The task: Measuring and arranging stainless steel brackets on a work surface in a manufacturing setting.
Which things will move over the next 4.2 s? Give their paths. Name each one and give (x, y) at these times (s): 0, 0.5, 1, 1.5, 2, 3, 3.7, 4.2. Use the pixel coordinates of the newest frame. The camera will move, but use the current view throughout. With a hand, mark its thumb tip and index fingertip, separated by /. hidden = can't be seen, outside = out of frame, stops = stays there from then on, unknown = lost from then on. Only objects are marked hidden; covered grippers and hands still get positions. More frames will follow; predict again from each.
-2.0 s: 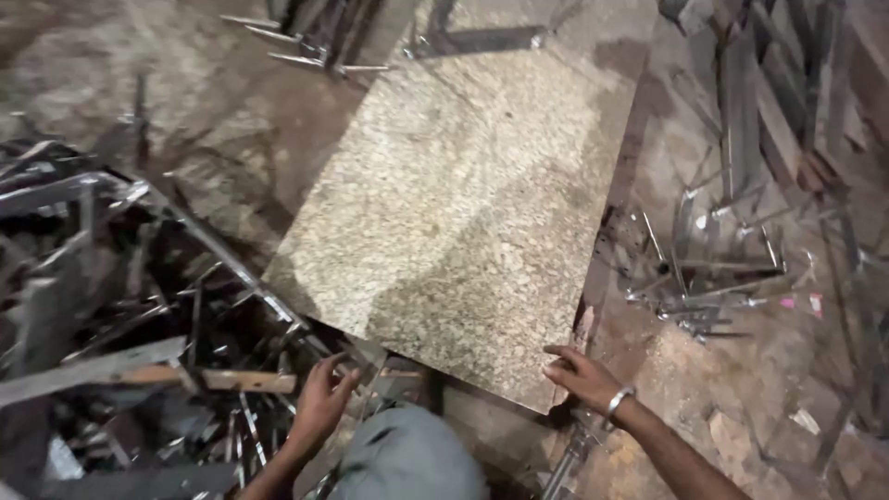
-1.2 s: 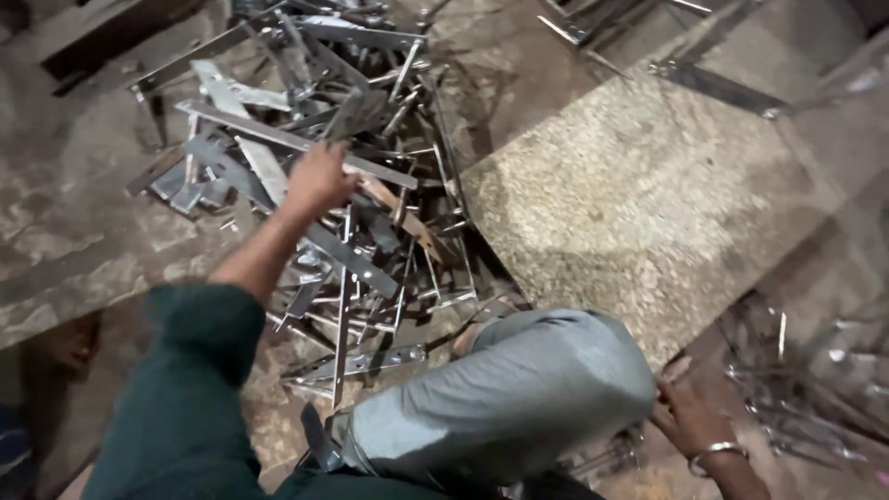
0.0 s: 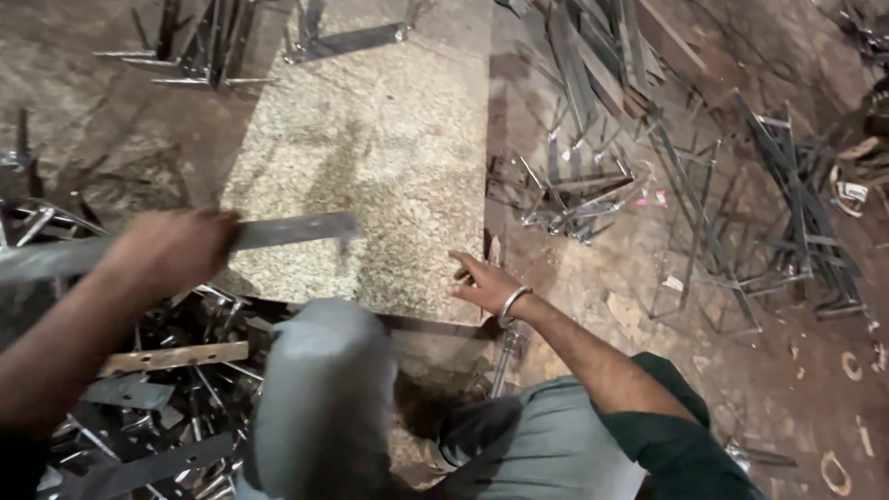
long steel bracket with two rods: (160, 247) (378, 243) (373, 258) (369, 268) (370, 257) (392, 240) (374, 252) (386, 274)
left hand: (233, 239)/(232, 224) (403, 247)/(400, 250) (402, 260)/(393, 265) (291, 230)/(277, 225) (278, 242)/(268, 235) (323, 312)/(315, 329) (302, 279)/(303, 289) (295, 260)/(304, 275)
right hand: (451, 292)/(451, 254) (477, 257)/(470, 266) (465, 280)/(464, 282) (465, 276)/(468, 270) (477, 256)/(478, 255) (336, 325)/(338, 303) (472, 250)/(478, 240) (478, 296)/(479, 301)

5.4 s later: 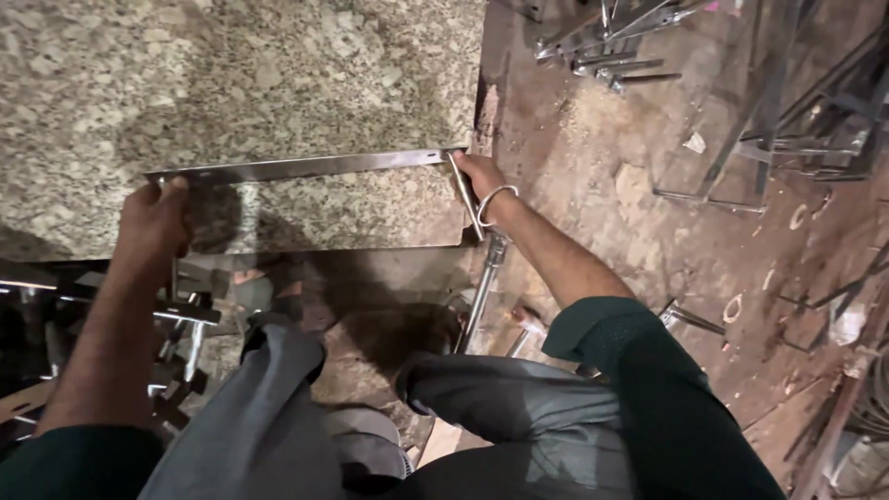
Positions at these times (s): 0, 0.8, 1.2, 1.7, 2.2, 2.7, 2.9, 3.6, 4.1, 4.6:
long steel bracket with two rods: (306, 167) (296, 159) (293, 153) (282, 131) (277, 105) (273, 93) (269, 88) (266, 73) (246, 40) (247, 39)
left hand: (181, 182)/(183, 203) (167, 175)/(174, 204) (163, 171)/(153, 198) (147, 164)/(129, 172) (148, 168)/(116, 137) (161, 250)/(142, 223) (159, 253)/(143, 226) (144, 252)/(128, 218) (162, 232)/(121, 196) (154, 226)/(118, 201)
right hand: (456, 153)/(449, 171) (445, 160)/(448, 167) (435, 145)/(451, 154) (441, 143)/(446, 144) (441, 171)/(447, 133) (449, 238)/(446, 192) (445, 232)/(446, 191) (443, 225)/(439, 175) (433, 195)/(438, 138) (431, 197)/(435, 138)

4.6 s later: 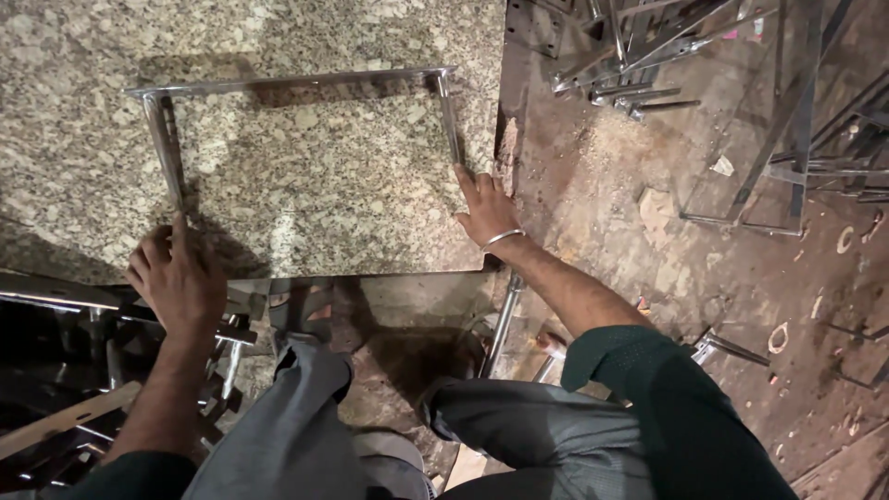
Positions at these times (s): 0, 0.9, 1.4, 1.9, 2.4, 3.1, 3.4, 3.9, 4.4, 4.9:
long steel bracket with two rods: (294, 82) (266, 27) (270, 18) (272, 19) (283, 19) (361, 118) (420, 182) (491, 266) stops
steel-handled hammer: (503, 324) (503, 324) (503, 324) (503, 324) (503, 324) (512, 316) (514, 313) (575, 320) (605, 293) (585, 307)
left hand: (209, 246)/(181, 224) (179, 181)/(145, 155) (180, 170)/(144, 144) (184, 171)/(143, 143) (162, 110)/(127, 102) (317, 174)/(300, 167) (381, 223)/(371, 220) (457, 292)/(452, 281) (457, 287)/(454, 274) (459, 285)/(456, 273)
right hand: (458, 219)/(461, 164) (441, 194)/(441, 121) (439, 190)/(443, 123) (441, 191)/(443, 124) (458, 222)/(465, 163) (488, 343)/(506, 338) (500, 349)/(508, 350) (540, 335)/(539, 340) (571, 310)/(558, 318) (559, 322)/(547, 333)

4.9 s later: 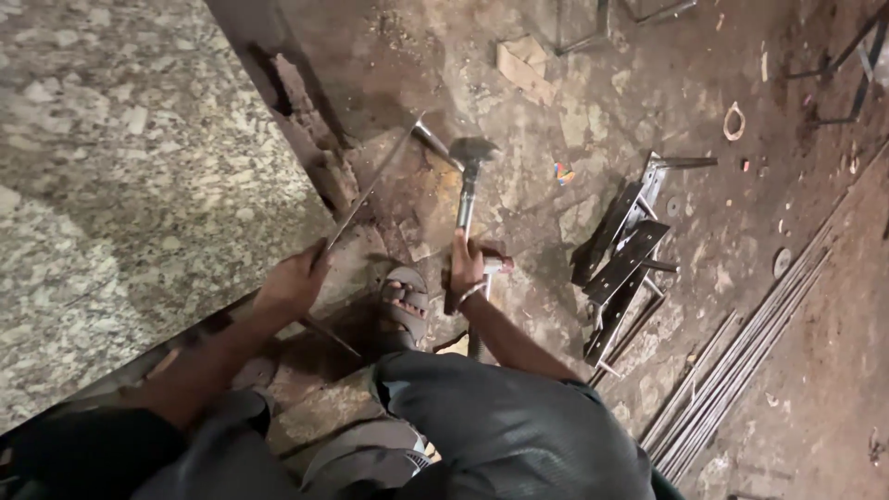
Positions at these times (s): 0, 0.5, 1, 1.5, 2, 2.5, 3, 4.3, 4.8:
long steel bracket with two rods: (354, 208) (344, 210) (246, 171) outside outside outside outside outside outside
steel-handled hammer: (465, 211) (448, 190) (428, 244) (377, 284) stops
left hand: (326, 257)/(322, 240) (322, 255)/(315, 240) (195, 257)/(194, 223) outside outside outside outside outside outside
right hand: (460, 227)/(455, 244) (446, 207)/(444, 224) (426, 271)/(431, 274) (364, 240)/(375, 226) (211, 216)/(188, 158) (219, 220)/(191, 159) (212, 189)/(170, 112) (220, 180)/(175, 102) (197, 135)/(171, 41)

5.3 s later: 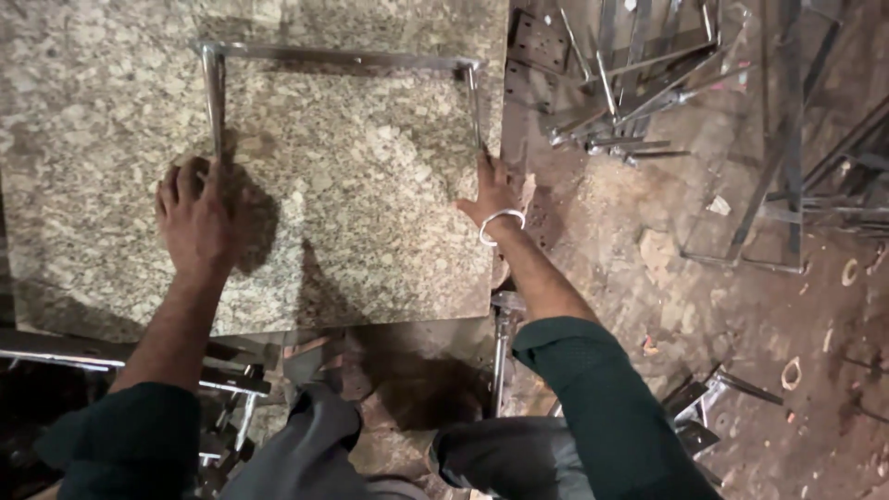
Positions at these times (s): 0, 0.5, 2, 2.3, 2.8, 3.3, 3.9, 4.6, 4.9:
long steel bracket with two rods: (340, 58) (335, 53) (340, 61) (345, 127) (351, 238) (345, 264) (344, 262) (338, 272) (383, 284)
left hand: (247, 194)/(216, 163) (244, 193)/(215, 166) (223, 157)/(200, 163) (198, 186)/(190, 203) (200, 149)/(194, 179) (192, 186)/(194, 179) (194, 195)/(196, 182) (204, 220)/(195, 233) (254, 233)/(237, 244)
right hand: (454, 206)/(483, 149) (452, 206)/(483, 147) (453, 187)/(476, 148) (498, 153)/(510, 152) (474, 175)/(488, 175) (479, 177)/(473, 155) (480, 178)/(472, 154) (472, 233)/(478, 229) (537, 223)/(528, 234)

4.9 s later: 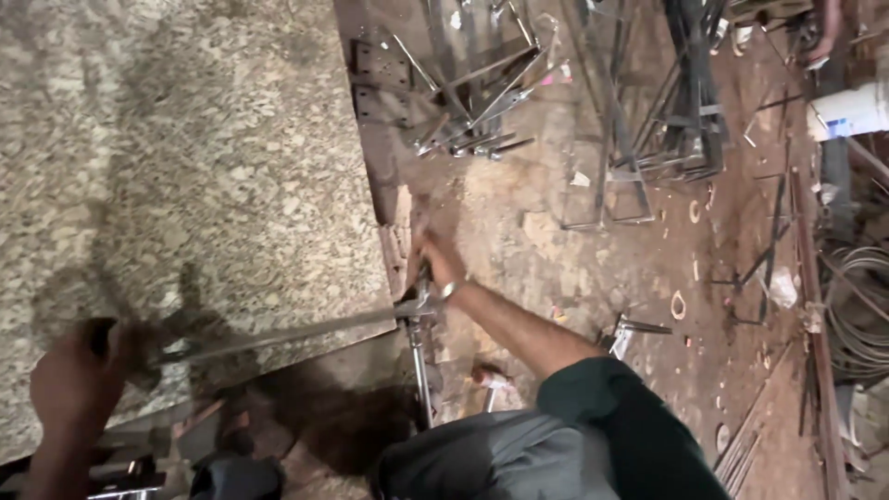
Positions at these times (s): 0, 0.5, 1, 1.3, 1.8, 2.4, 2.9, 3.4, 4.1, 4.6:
long steel bracket with two rods: (285, 335) (483, 101) hidden hidden hidden hidden hidden hidden hidden hidden
steel bracket with two rods: hidden hidden hidden hidden hidden outside hidden (139, 318) (166, 231) (120, 208)
left hand: (124, 328)/(107, 345) (124, 335)/(114, 346) (146, 352)/(140, 351) (89, 381)/(82, 371) outside outside unknown
right hand: (419, 230)/(416, 242) (550, 91)/(537, 104) (468, 177)/(471, 159) (391, 291)/(372, 265) (346, 297)/(307, 274) (349, 274)/(331, 244) (372, 275)/(344, 232) (369, 246)/(369, 195) (344, 240)/(341, 217) (351, 278)/(333, 239)

